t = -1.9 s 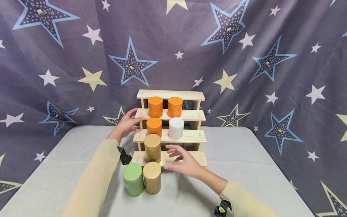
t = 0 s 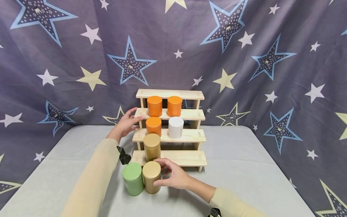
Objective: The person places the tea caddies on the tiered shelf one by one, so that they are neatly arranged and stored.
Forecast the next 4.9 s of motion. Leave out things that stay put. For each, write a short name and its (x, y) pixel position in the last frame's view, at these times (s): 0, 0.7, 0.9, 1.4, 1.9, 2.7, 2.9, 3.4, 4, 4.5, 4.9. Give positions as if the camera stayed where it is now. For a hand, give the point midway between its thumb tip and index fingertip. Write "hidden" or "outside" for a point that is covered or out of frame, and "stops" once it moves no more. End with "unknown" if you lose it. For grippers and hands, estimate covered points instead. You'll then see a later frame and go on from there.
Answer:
gold tea caddy: (152, 177) (152, 177) (151, 177) (152, 178) (155, 178) (170, 165) (174, 159) (174, 150) stops
right hand: (152, 170) (148, 171) (148, 171) (148, 171) (151, 170) (166, 158) (169, 153) (170, 144) stops

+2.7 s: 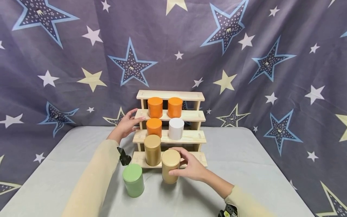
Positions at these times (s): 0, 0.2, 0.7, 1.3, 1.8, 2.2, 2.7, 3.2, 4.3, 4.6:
gold tea caddy: (171, 166) (174, 160) (175, 151) stops
right hand: (166, 159) (170, 154) (171, 145) (171, 144) (170, 144) (170, 144) (171, 144) (176, 142) (195, 120) (196, 119)

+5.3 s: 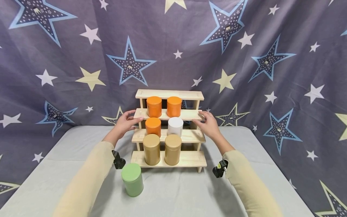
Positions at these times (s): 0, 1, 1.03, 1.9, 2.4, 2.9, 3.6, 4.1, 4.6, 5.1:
green tea caddy: (132, 180) (132, 180) (132, 180) (132, 180) (133, 179) (133, 180) (144, 180) (163, 178) (185, 167) (194, 154)
left hand: (136, 114) (130, 129) (129, 130) (134, 161) (133, 171) (133, 173) (145, 174) (166, 174) (187, 163) (196, 149)

